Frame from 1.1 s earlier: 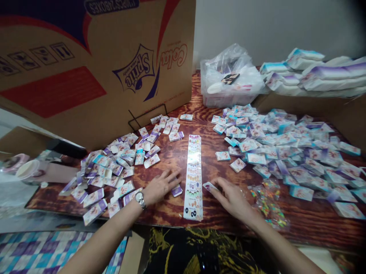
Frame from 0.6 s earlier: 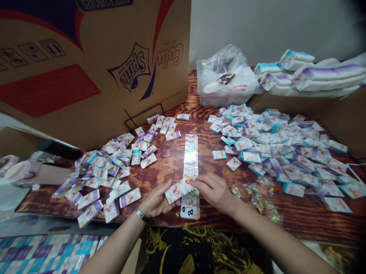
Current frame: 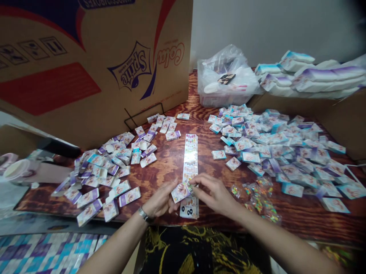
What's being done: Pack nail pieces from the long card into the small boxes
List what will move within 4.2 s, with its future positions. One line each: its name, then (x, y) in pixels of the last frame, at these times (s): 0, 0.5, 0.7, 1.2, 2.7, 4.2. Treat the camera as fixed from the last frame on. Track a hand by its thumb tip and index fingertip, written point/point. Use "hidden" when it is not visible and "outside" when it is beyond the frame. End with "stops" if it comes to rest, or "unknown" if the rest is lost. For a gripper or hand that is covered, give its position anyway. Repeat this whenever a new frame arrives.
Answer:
small purple and white box: (180, 193) (185, 191) (187, 190) (189, 192) hidden hidden
long nail piece card: (190, 172) (190, 172) (190, 172) (190, 172) (190, 172) (187, 191)
left hand: (179, 179)/(187, 189) (185, 193)/(186, 177) (186, 194)/(188, 176) (189, 196)/(194, 181) (188, 192)/(188, 178) (186, 181)/(187, 185)
right hand: (196, 188)/(190, 185) (194, 183)/(194, 177) (193, 186)/(191, 182) (197, 185)/(192, 182) (236, 152)/(226, 145) (200, 180)/(192, 177)

